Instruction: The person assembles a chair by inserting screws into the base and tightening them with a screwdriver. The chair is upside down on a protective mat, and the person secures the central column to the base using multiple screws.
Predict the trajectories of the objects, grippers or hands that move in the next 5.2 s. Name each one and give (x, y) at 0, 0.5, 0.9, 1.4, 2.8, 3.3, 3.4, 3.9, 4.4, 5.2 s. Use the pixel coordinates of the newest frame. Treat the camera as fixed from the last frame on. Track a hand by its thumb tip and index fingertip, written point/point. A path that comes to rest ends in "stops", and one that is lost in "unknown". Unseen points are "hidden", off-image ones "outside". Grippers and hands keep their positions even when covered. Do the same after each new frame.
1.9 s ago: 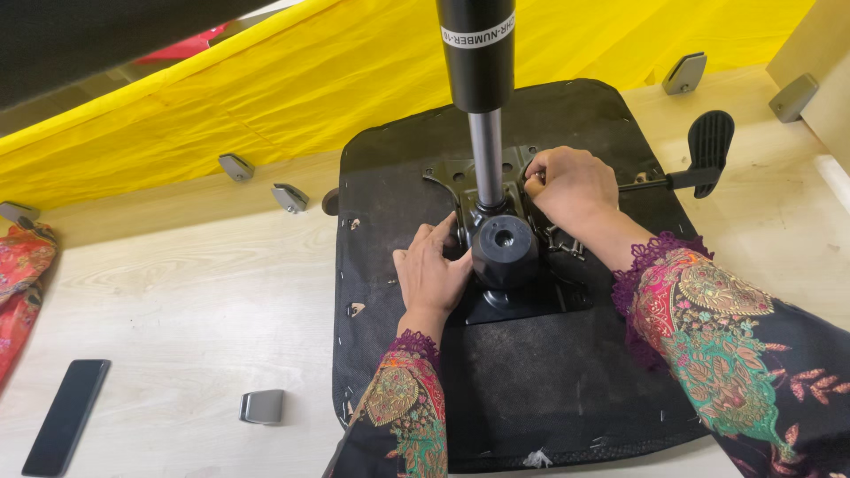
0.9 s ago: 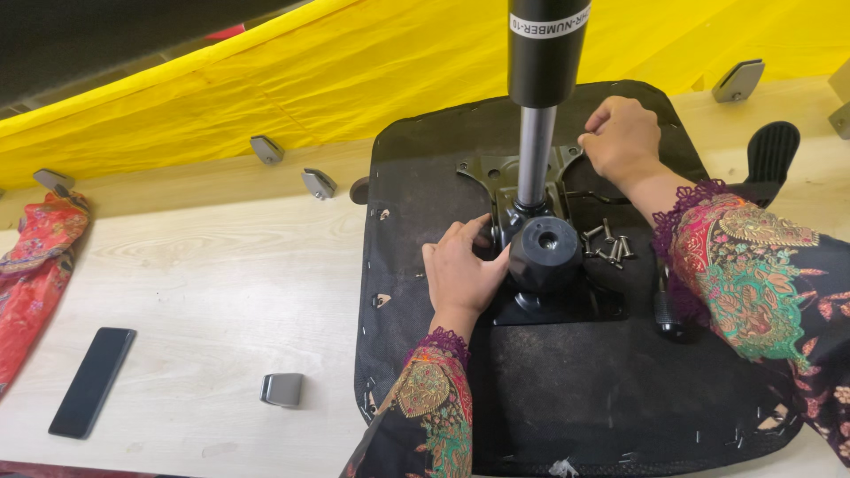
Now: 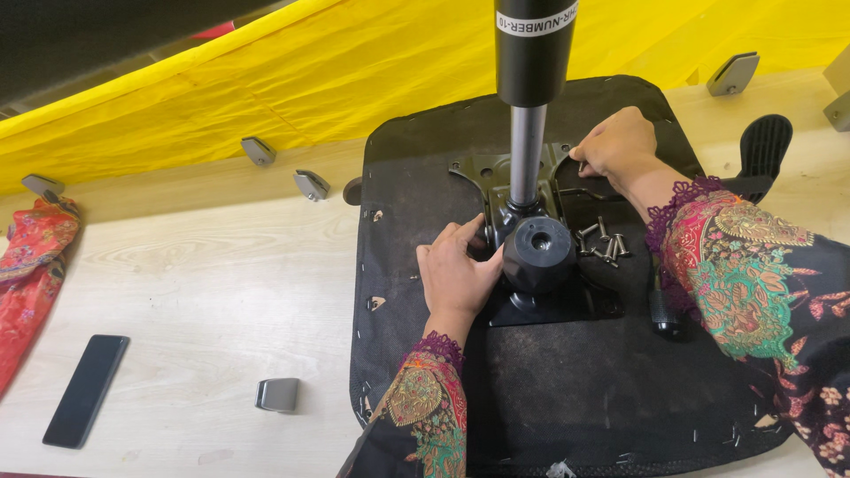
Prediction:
small silver screw: hidden (583, 144) (567, 146) (557, 149) (569, 150) (568, 154) (564, 153) stops
right hand: (574, 153)/(580, 151) (581, 128)/(593, 127) (571, 137)/(576, 127) (564, 138)/(563, 130) (663, 181)/(670, 177) (574, 160)/(565, 147) (574, 151)/(566, 142) (565, 136)/(568, 132) (568, 137)/(573, 131) (575, 137)/(571, 134)

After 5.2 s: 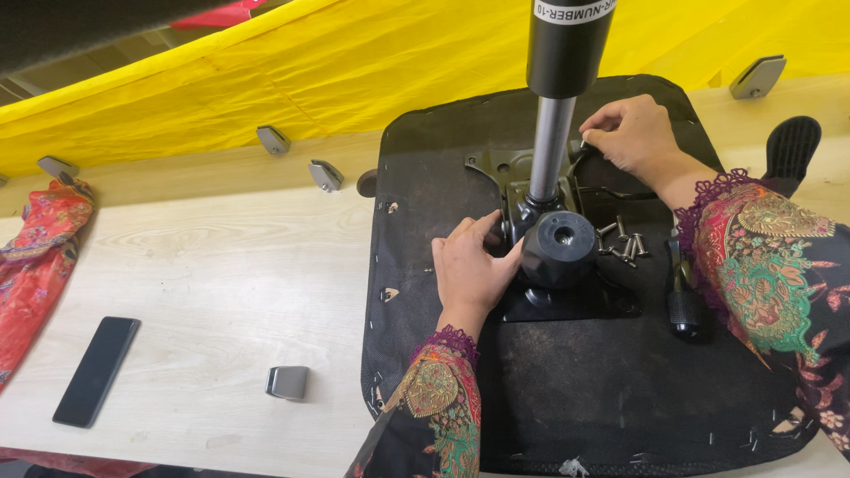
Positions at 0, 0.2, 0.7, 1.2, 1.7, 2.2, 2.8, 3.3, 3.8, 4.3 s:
black-handled screwdriver: (677, 266) (677, 266) (677, 266) (722, 282) outside (725, 11) (668, 47) (671, 39) (672, 33) (658, 25)
small silver screw: (583, 143) (583, 139) (591, 140) (591, 140) (591, 140) (591, 140) (591, 140) (591, 140) (591, 140) (545, 146)
left hand: (530, 237)/(500, 214) (530, 237)/(500, 212) (531, 238)/(503, 214) (533, 239)/(504, 216) (535, 240)/(506, 217) (535, 238)/(504, 214) (532, 239)/(502, 214) (531, 238)/(502, 214) (516, 211)/(494, 214) (537, 147)/(526, 131)
right hand: (590, 133)/(585, 130) (588, 131)/(585, 124) (701, 191)/(724, 190) (683, 289)/(724, 252) (798, 149)/outside (674, 9)/outside (632, 42)/outside (636, 27)/outside (645, 29)/outside (612, 7)/outside

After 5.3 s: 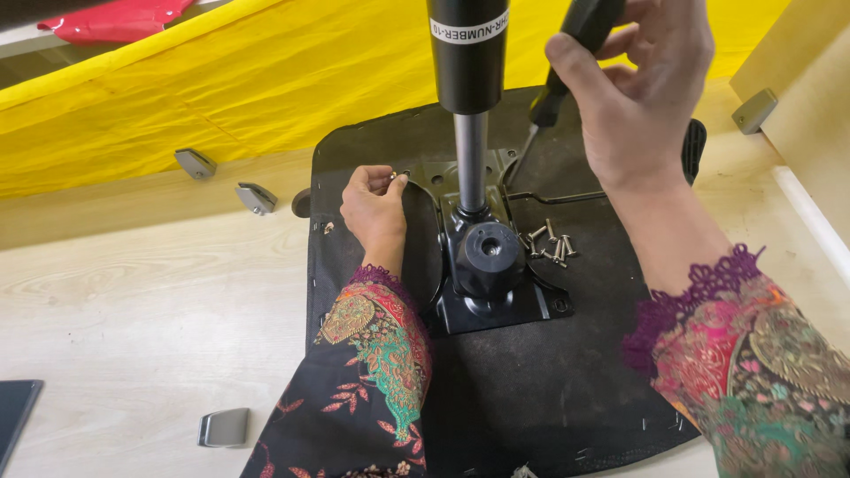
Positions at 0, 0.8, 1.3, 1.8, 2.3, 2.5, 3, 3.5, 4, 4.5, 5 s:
black-handled screwdriver: (558, 82) (596, 95) (448, 119) (446, 113) (477, 85) (497, 79) (540, 97) (550, 102) (559, 122) (561, 132) (564, 135)
right hand: (559, 45)/outside (540, 64)/outside (477, 43)/outside (457, 76)/(512, 12) (475, 63)/(519, 31) (504, 59)/(554, 23) (557, 71)/(613, 52) (578, 83)/(629, 78) (592, 104)/(638, 102) (596, 115)/(640, 116) (603, 118)/(647, 123)

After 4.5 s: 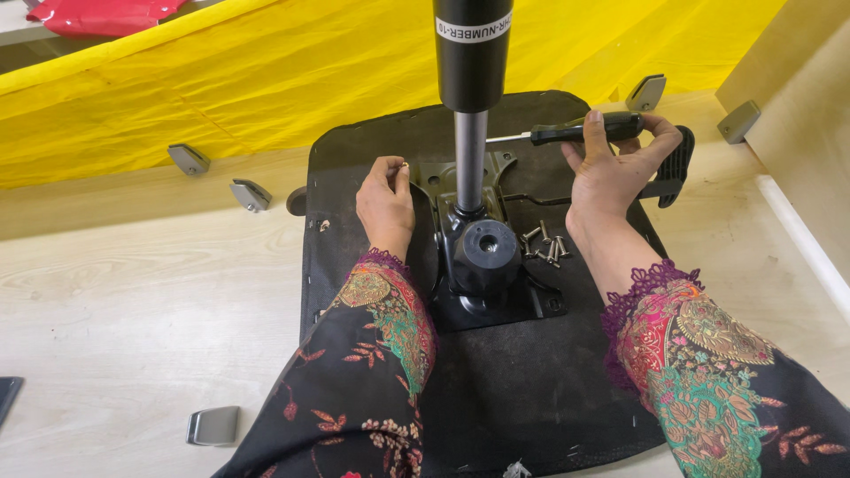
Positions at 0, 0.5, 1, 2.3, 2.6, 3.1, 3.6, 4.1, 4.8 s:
black-handled screwdriver: (559, 133) (562, 135) (570, 133) (596, 133) (612, 132) (616, 134) (624, 119) (635, 120) (639, 122)
small silver screw: (404, 163) (400, 164) hidden (454, 185) (493, 187) (561, 168) hidden hidden hidden
left hand: (403, 166)/(400, 164) (399, 166)/(394, 169) (396, 166)/(393, 170) (455, 185)/(448, 192) (503, 190)/(492, 191) (563, 172)/(551, 162) (531, 137)/(531, 132) (507, 149)/(498, 142) (507, 153)/(495, 146)
right hand: (593, 117)/(636, 119) (600, 120)/(642, 126) (607, 120)/(644, 125) (646, 115)/(674, 127) (668, 119)/(696, 130) (666, 120)/(694, 129) (661, 102)/(695, 109) (670, 105)/(706, 110) (672, 104)/(706, 109)

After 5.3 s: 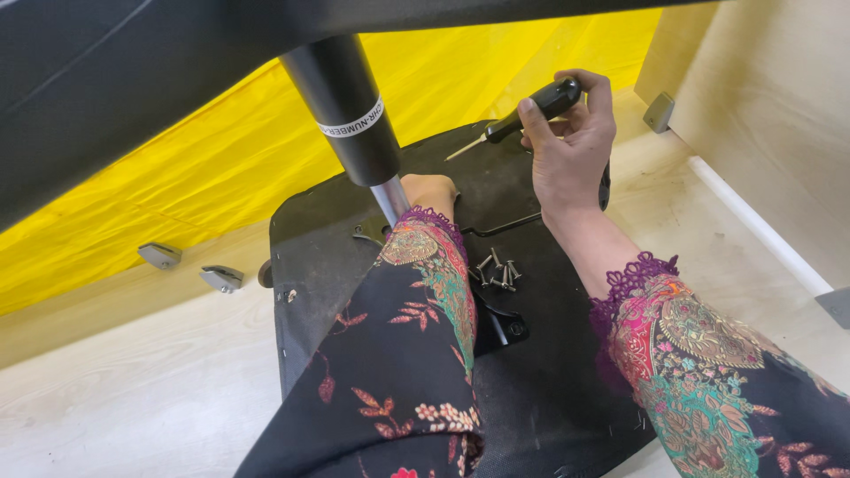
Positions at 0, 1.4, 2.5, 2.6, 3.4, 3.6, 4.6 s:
black-handled screwdriver: (514, 122) (470, 148) (429, 139) (429, 136) stops
left hand: (454, 193)/(442, 185) (365, 276)/(367, 272) (388, 258)/(382, 241) (405, 261)/(393, 247) (420, 265)/(397, 249) stops
right hand: (524, 103)/(556, 81) (463, 135)/(483, 98) (422, 124)/(409, 71) (425, 127)/(408, 69) (435, 109)/(429, 66) (421, 112)/(421, 71) (429, 107)/(421, 63)

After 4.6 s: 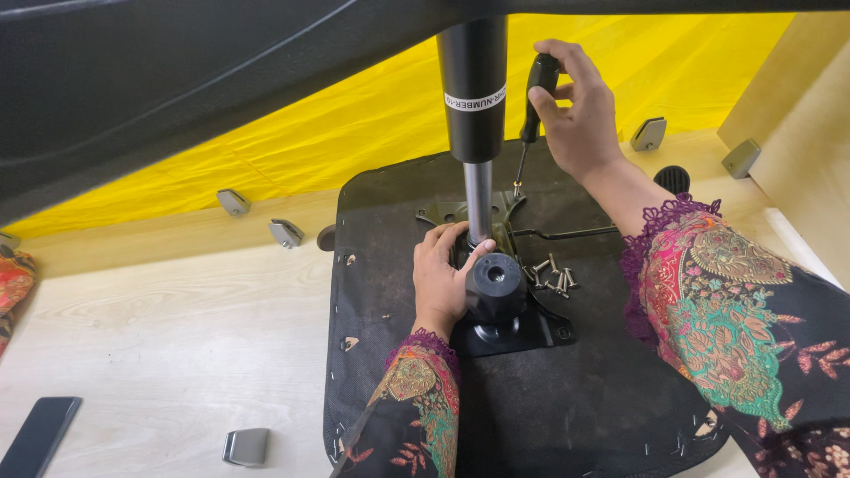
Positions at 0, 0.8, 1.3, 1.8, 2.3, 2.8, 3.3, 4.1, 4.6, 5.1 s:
right hand: (536, 93)/(540, 50) (528, 84)/(541, 56) (524, 89)/(533, 60) (534, 88)/(544, 57) (517, 92)/(532, 66) (535, 96)/(539, 65) (536, 96)/(548, 67) (541, 83)/(543, 53) (519, 91)/(538, 66) (522, 96)/(539, 62)

